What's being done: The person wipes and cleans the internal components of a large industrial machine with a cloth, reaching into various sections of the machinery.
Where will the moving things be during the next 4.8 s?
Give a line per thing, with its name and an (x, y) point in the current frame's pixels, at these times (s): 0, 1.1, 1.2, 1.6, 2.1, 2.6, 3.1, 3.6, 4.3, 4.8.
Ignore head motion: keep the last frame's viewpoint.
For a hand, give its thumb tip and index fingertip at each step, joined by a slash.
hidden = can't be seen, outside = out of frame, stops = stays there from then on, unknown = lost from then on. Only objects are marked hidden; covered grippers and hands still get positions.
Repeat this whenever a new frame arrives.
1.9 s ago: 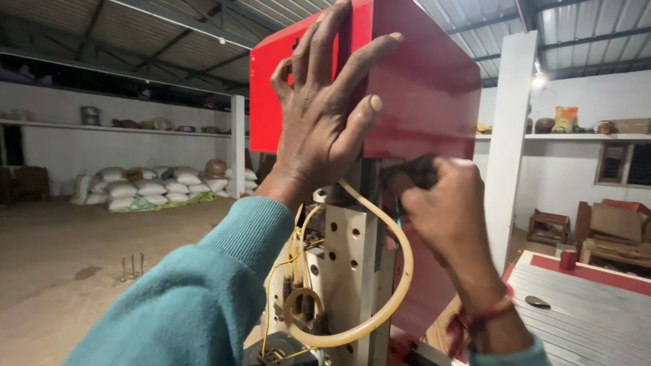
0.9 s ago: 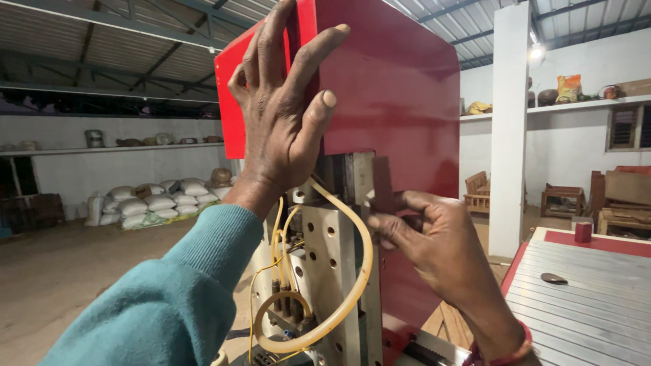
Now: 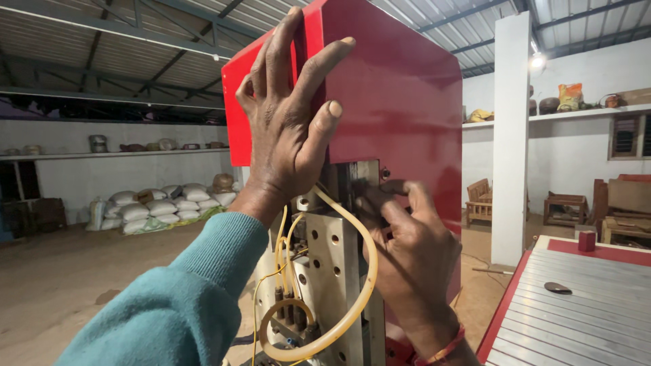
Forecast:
small reddish-brown abrasive cloth: (368, 198) (373, 182) (377, 190) (373, 180) (371, 183) (371, 190) (374, 189) (379, 184) (402, 196) (370, 193)
right hand: (357, 210)/(363, 192) (371, 190)/(371, 183) (370, 196)/(375, 190) (369, 190)/(378, 186) (368, 191)/(372, 181) (369, 200)/(375, 182) (371, 195)/(374, 187) (383, 195)/(374, 185) (395, 187)/(390, 178) (362, 197)/(358, 187)

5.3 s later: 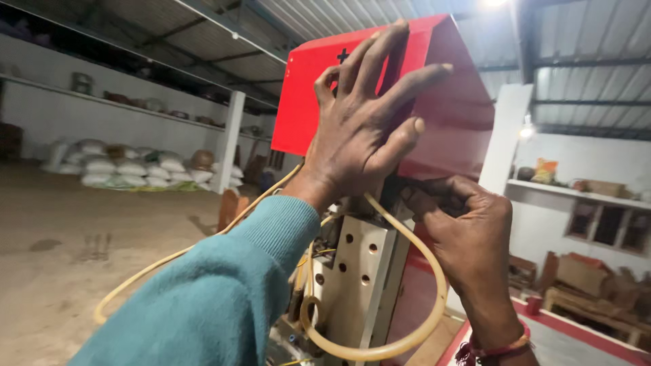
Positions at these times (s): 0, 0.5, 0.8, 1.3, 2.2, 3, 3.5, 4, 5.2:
small reddish-brown abrasive cloth: (403, 189) (410, 189) (408, 188) (408, 191) (404, 195) (406, 205) (402, 211) (403, 214) (406, 209)
left hand: (416, 130)/(439, 67) (417, 131)/(439, 71) (417, 131)/(436, 70) (419, 131)/(437, 72) (416, 134)/(434, 77) (413, 138)/(430, 81) (409, 137)/(423, 82) stops
right hand: (410, 193)/(409, 188) (414, 198)/(407, 193) (411, 198)/(412, 197) (411, 201)/(416, 198) (396, 197)/(416, 201) (412, 213)/(406, 204) (400, 214)/(397, 209) (394, 211)/(397, 205) (407, 220)/(405, 221)

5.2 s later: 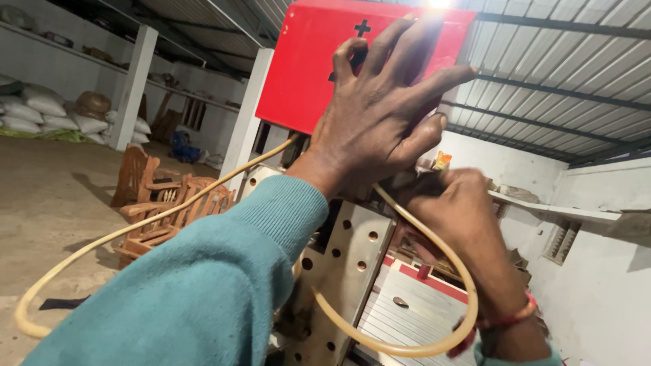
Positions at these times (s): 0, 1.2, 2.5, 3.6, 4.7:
small reddish-brown abrasive cloth: (405, 193) (417, 239) (418, 209) (426, 192) (429, 197)
left hand: (432, 123)/(466, 68) (439, 127)/(471, 70) (454, 128)/(485, 74) (473, 132)/(490, 77) (476, 130)/(493, 77)
right hand: (406, 204)/(400, 204) (416, 204)/(404, 195) (410, 207)/(407, 207) (415, 203)/(412, 204) (423, 201)/(427, 206)

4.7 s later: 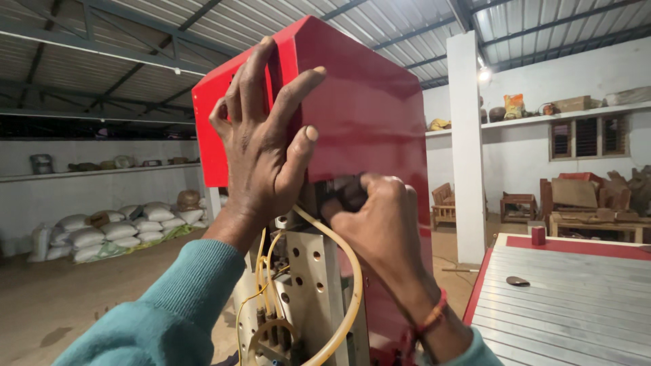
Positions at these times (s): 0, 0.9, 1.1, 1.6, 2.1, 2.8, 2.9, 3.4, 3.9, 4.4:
small reddish-brown abrasive cloth: (344, 195) (342, 193) (344, 210) (426, 239) (425, 241) (363, 238) (367, 241) (365, 241) (351, 250) (364, 252)
looped yellowish plastic tube: (356, 297) (356, 297) (356, 297) (325, 317) outside (206, 335) (206, 330) (219, 334) (223, 343) (226, 350)
left hand: (319, 129)/(316, 72) (316, 138)/(314, 77) (317, 134)/(312, 74) (333, 232)/(321, 112) (301, 265)/(301, 93) (277, 270)/(247, 147) (277, 268)/(249, 148) (290, 265)/(254, 158) (293, 266)/(253, 160) (295, 268)/(249, 161)
right hand: (338, 202)/(347, 204) (335, 198)/(345, 201) (333, 210)/(341, 204) (394, 183)/(396, 192) (403, 212)/(397, 208) (345, 191)/(353, 191) (348, 194)/(354, 194) (344, 192)/(353, 196) (331, 200)/(339, 198) (347, 204)/(355, 207)

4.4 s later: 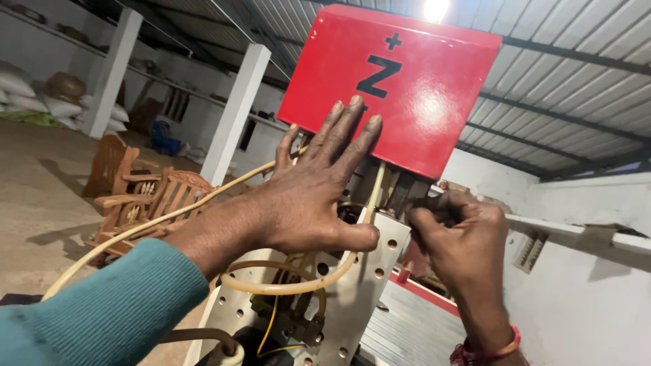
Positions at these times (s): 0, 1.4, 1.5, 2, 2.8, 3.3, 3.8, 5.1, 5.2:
small reddish-brown abrasive cloth: (415, 252) (414, 258) (419, 254) (413, 257) (417, 250) (412, 259) (415, 240) (425, 249) (444, 258)
looped yellowish plastic tube: (277, 290) (256, 293) (257, 288) (250, 286) (248, 289) (251, 283) (250, 287) (240, 287) (239, 283)
left hand: (364, 239)/(371, 118) (368, 242)/(387, 123) (369, 241)/(388, 124) (354, 239)/(384, 136) (352, 241)/(383, 136) (352, 237)/(380, 128) (357, 241)/(380, 123) (349, 241)/(378, 125) (348, 240)/(374, 123)
right hand: (424, 206)/(424, 212) (424, 213)/(425, 218) (429, 209)/(432, 213) (423, 211)/(429, 214) (425, 207)/(427, 211) (422, 215)/(422, 215) (421, 204)/(422, 211) (420, 212)/(415, 215) (437, 213)/(429, 220)

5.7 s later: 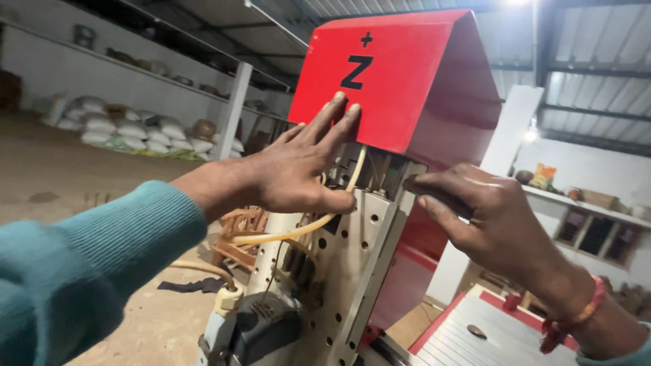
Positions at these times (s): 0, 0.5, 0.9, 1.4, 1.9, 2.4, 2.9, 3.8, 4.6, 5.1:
small reddish-brown abrasive cloth: (444, 197) (401, 164) (404, 175) (420, 167) (408, 178) (404, 174) (411, 180) (408, 171) (406, 161) (406, 172)
looped yellowish plastic tube: (273, 237) (277, 245) (279, 256) (285, 262) (272, 260) (264, 267) (287, 276) (401, 246) stops
left hand: (346, 202)/(351, 106) (353, 206)/(346, 108) (350, 209)/(341, 115) (351, 209)/(341, 117) (347, 208)/(335, 114) (342, 215)/(335, 116) (355, 211)/(334, 117) (384, 80)/(379, 18) (307, 173)/(300, 127) (290, 199)/(305, 173)
right hand: (426, 204)/(420, 182) (411, 189)/(407, 174) (410, 203)/(404, 183) (434, 198)/(416, 179) (445, 211)/(416, 182) (435, 207)/(405, 173) (436, 211)/(422, 183) (429, 215)/(410, 179) (439, 194)/(415, 167) (421, 218)/(419, 173)

